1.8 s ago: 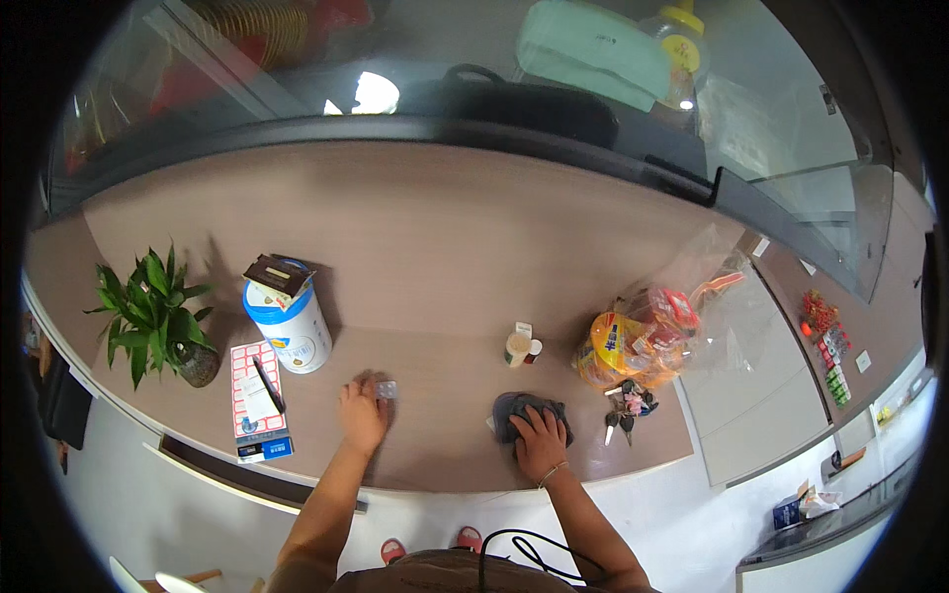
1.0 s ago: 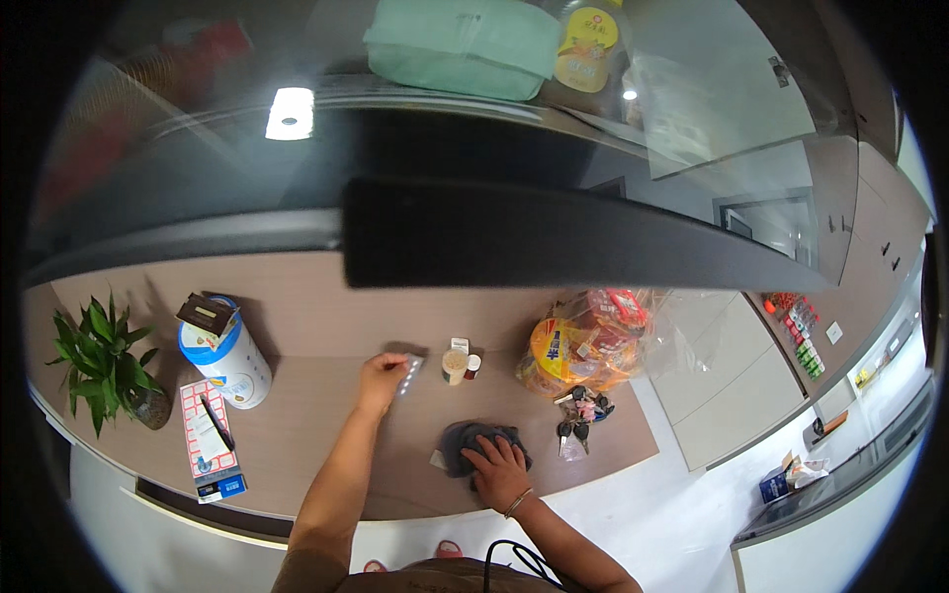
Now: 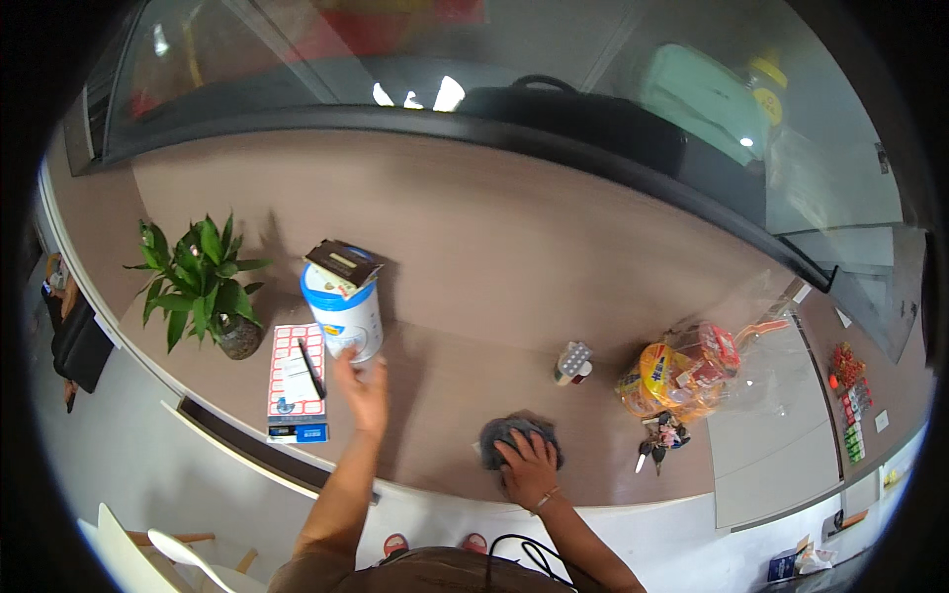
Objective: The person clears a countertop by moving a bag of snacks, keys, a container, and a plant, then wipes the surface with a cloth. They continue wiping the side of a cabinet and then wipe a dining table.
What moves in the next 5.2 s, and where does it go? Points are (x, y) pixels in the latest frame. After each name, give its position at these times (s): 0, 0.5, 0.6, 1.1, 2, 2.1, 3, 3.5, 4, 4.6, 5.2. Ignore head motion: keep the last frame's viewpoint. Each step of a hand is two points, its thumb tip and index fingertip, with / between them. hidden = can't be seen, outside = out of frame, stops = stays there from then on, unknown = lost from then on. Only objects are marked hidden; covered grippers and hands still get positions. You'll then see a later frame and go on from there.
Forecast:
gray cleaning cloth: (519, 442) (477, 437) (478, 439) (488, 433) (502, 428) (486, 423) (496, 435) (418, 440) (379, 418) (385, 423) (436, 359)
white and blue canister with a box on its lid: (347, 311) (337, 310) (338, 312) (432, 332) (506, 344) stops
stack of label sheets and blue box: (298, 382) (298, 382) (298, 382) (298, 382) (298, 382) (298, 382) (303, 385) (303, 383) (302, 390) (305, 375) (318, 372)
black pen: (311, 368) (311, 368) (311, 368) (311, 368) (311, 368) (311, 368) (311, 368) (311, 368) (311, 368) (317, 371) (340, 366)
left hand: (381, 362)/(350, 345) (353, 332)/(313, 285) (355, 332)/(315, 287) (451, 362)/(401, 313) (459, 389)/(429, 349) (450, 394)/(429, 358) (287, 400)/(267, 391) (287, 395)/(277, 378) (273, 406)/(268, 401) (269, 411)/(275, 411) (291, 396)/(298, 387)
right hand: (505, 469)/(497, 445) (467, 461)/(460, 437) (468, 461)/(462, 437) (479, 457)/(474, 432) (479, 450)/(480, 425) (462, 447)/(463, 422) (469, 449)/(480, 427) (397, 466)/(400, 439) (358, 442)/(359, 418) (366, 445)/(367, 421) (413, 370)/(423, 345)

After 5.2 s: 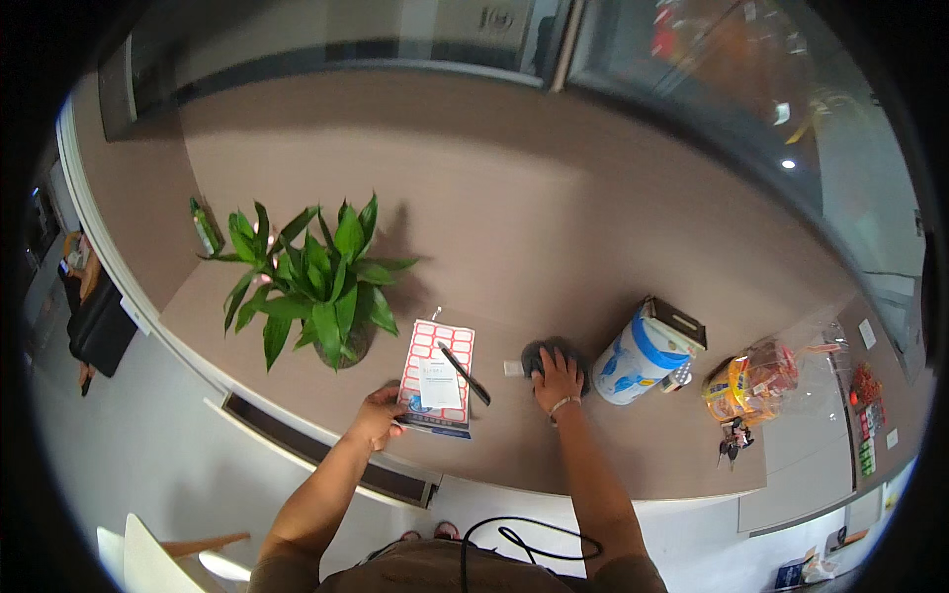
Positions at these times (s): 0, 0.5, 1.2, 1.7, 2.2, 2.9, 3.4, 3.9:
gray cleaning cloth: (555, 366) (519, 348) (483, 376) (498, 378) stops
stack of label sheets and blue box: (437, 380) (416, 394) (430, 390) (412, 391) (396, 404) (407, 405) (422, 409) (416, 418)
black pen: (464, 374) (449, 379) (428, 392) (460, 367) (446, 361) (488, 381) (453, 396) (433, 411)
left hand: (405, 405)/(410, 394) (385, 416)/(388, 405) (426, 398)/(417, 375) (403, 411)/(399, 379) (384, 424)/(382, 397) (394, 424)/(395, 394) (409, 430)/(408, 401) (402, 439)/(401, 410)
right hand: (533, 377)/(541, 352) (497, 364)/(500, 339) (435, 401)/(468, 366) (475, 390)/(486, 366) (439, 389)/(454, 392) (484, 414)/(496, 419) (453, 428)/(468, 432) (482, 396)/(490, 388)

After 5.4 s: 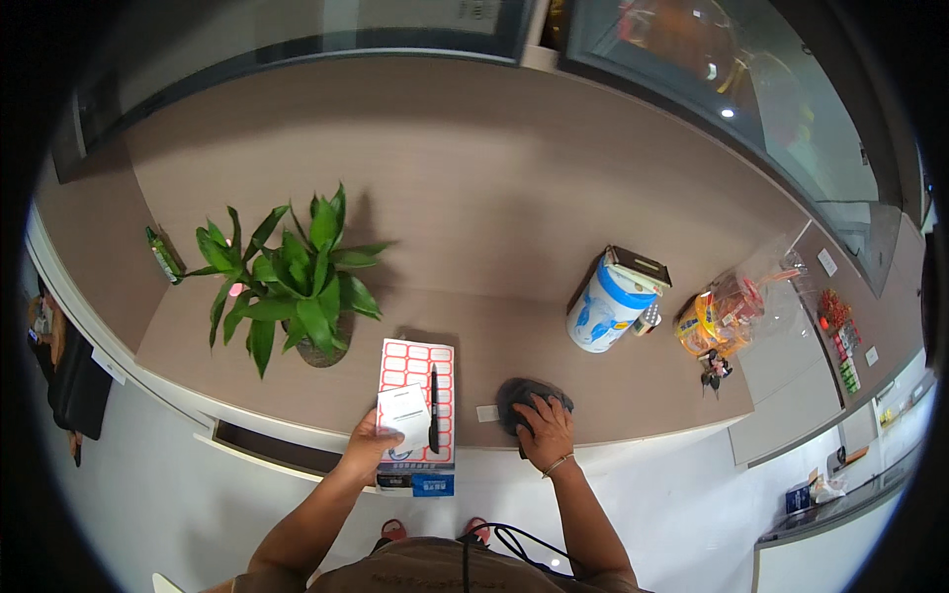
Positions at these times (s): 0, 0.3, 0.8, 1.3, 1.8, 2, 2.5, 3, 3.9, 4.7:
gray cleaning cloth: (534, 406) (570, 424) (574, 445) (551, 457) (451, 484) (410, 476) (362, 402) (354, 372) (353, 319) (271, 343)
stack of label sheets and blue box: (417, 415) (430, 401) (443, 389) (457, 379) stops
black pen: (434, 411) (448, 393) (459, 381) (492, 360) stops
green plant in a glass vase: (294, 285) (294, 285) (294, 285) (294, 285) (294, 285) (294, 285) (294, 285) (294, 285) (215, 306) (191, 300)
left hand: (403, 439)/(402, 408) (419, 422)/(418, 390) (432, 405)/(436, 373) (442, 372)/(437, 353) (428, 373)/(423, 350) (382, 394)/(384, 374) (259, 397)/(258, 382) (255, 410)/(247, 388) (232, 353)/(225, 337) (200, 340)/(206, 334)
right hand: (521, 430)/(519, 407) (553, 448)/(555, 424) (552, 471)/(557, 444) (530, 493)/(530, 467) (445, 514)/(429, 496) (403, 508)/(386, 488) (340, 429)/(338, 403) (336, 401)/(331, 371) (327, 341)/(330, 311) (249, 374)/(247, 347)

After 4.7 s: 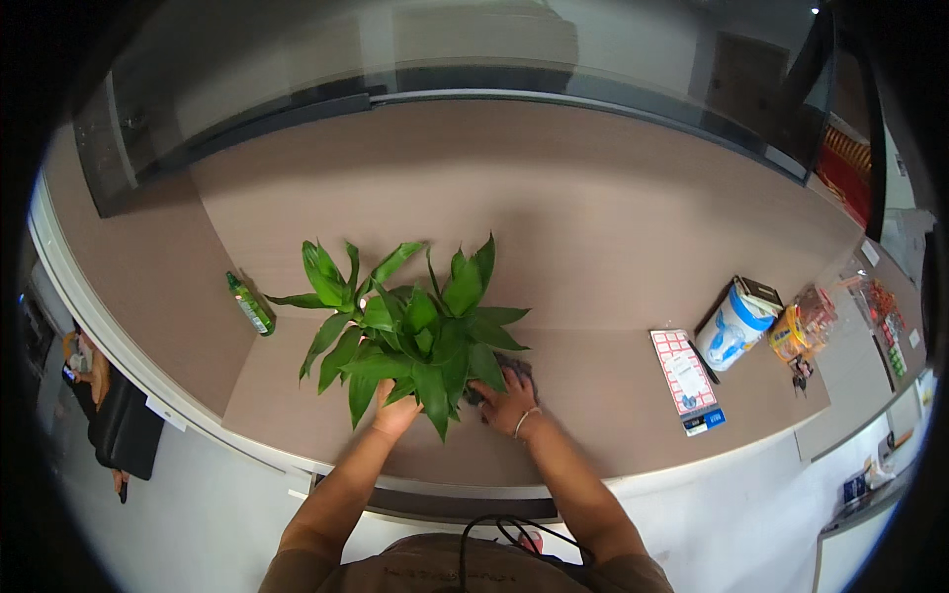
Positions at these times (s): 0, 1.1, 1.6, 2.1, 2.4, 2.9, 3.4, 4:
gray cleaning cloth: (501, 380) (574, 349) (558, 398) (633, 422) (636, 425) (612, 433) (501, 384) (494, 342)
green plant in a glass vase: (411, 338) (420, 345) (479, 328) (561, 308) (553, 299) (552, 300) (565, 296) (565, 296)
left hand: (419, 381)/(421, 375) (433, 389)/(432, 384) (470, 369)/(476, 354) (556, 353)/(554, 337) (557, 347)/(550, 327) (512, 357)/(496, 323) (375, 382)/(366, 363) (361, 335)/(358, 327)
right hand: (483, 412)/(474, 386) (556, 364)/(557, 339) (547, 428)/(541, 401) (617, 451)/(619, 425) (620, 454)/(624, 426) (593, 466)/(591, 437) (494, 410)/(487, 381) (481, 360)/(486, 333)

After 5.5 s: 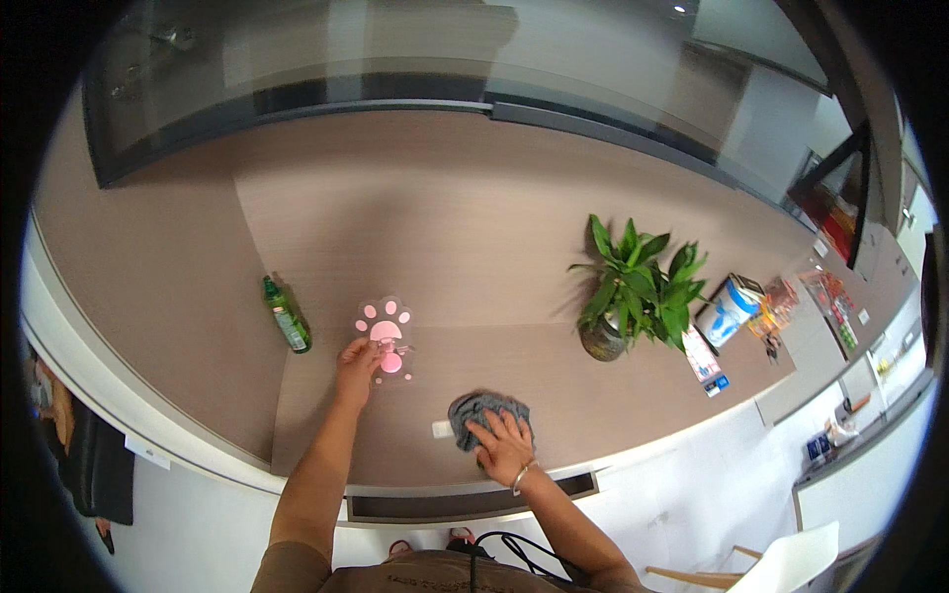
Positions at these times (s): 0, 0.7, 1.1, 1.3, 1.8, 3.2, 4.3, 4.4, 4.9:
gray cleaning cloth: (488, 421) (557, 360) (475, 347) (465, 348) (449, 439) (559, 399) (453, 377) (439, 352) (342, 343)
pink paw-shaped phone stand: (387, 339) (401, 347) (367, 355) (360, 356) (371, 357) (506, 319) stops
green spray bottle: (288, 316) (288, 316) (288, 316) (288, 316) (288, 316) (288, 316) (304, 305) (300, 315) (279, 313)
left hand: (371, 342)/(376, 343) (382, 352)/(386, 350) (353, 366)/(358, 363) (348, 364)/(354, 362) (357, 359)/(364, 359) (494, 326)/(496, 321) (323, 331)/(300, 322) (322, 335)/(301, 327) (304, 342)/(281, 327)
right hand: (479, 450)/(471, 423) (545, 377)/(547, 353) (455, 358)/(458, 335) (450, 365)/(448, 341) (444, 469)/(430, 443) (545, 428)/(543, 401) (442, 402)/(436, 374) (427, 378)/(424, 351) (312, 366)/(313, 346)

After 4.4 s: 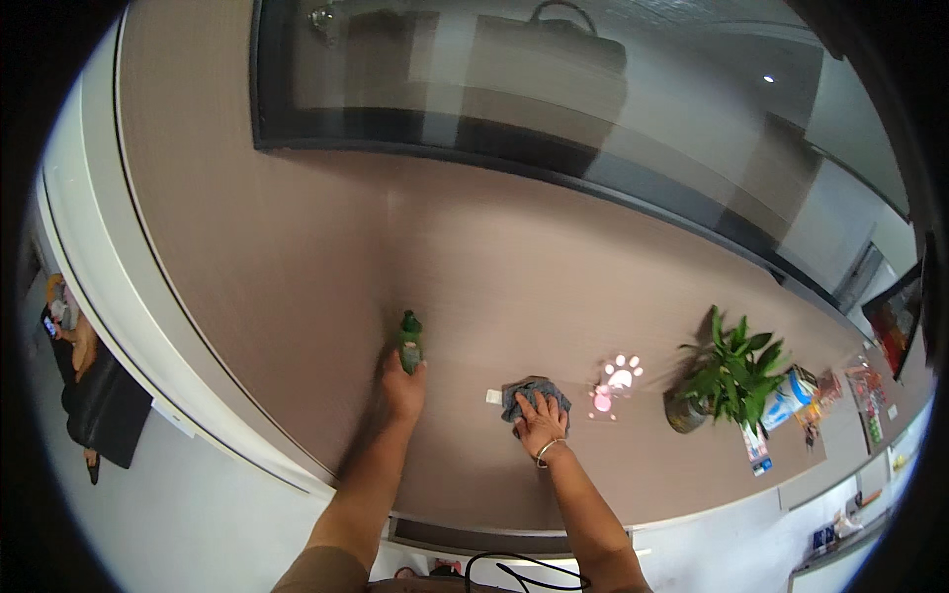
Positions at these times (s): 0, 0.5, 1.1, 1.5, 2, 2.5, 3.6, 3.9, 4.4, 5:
gray cleaning cloth: (534, 400) (437, 373) (447, 446) (547, 472) (565, 449) (556, 421) (518, 460) (445, 396) (425, 381) (395, 485)
green spray bottle: (411, 342) (401, 341) (394, 367) (393, 380) (402, 340) (408, 335) (318, 527) (309, 532) (266, 532) (314, 528)
left hand: (422, 363)/(398, 349) (411, 371)/(386, 350) (407, 392)/(389, 370) (405, 401)/(392, 377) (402, 359)/(389, 342) (409, 362)/(392, 346) (344, 529)/(333, 504) (335, 538)/(325, 522) (299, 539)/(284, 520) (334, 528)/(326, 505)
right hand: (517, 423)/(518, 396) (400, 390)/(402, 369) (440, 474)/(425, 450) (537, 498)/(533, 472) (552, 475)/(550, 450) (541, 443)/(539, 417) (498, 484)/(499, 457) (432, 419)/(430, 391) (413, 403)/(407, 381) (388, 510)/(372, 489)

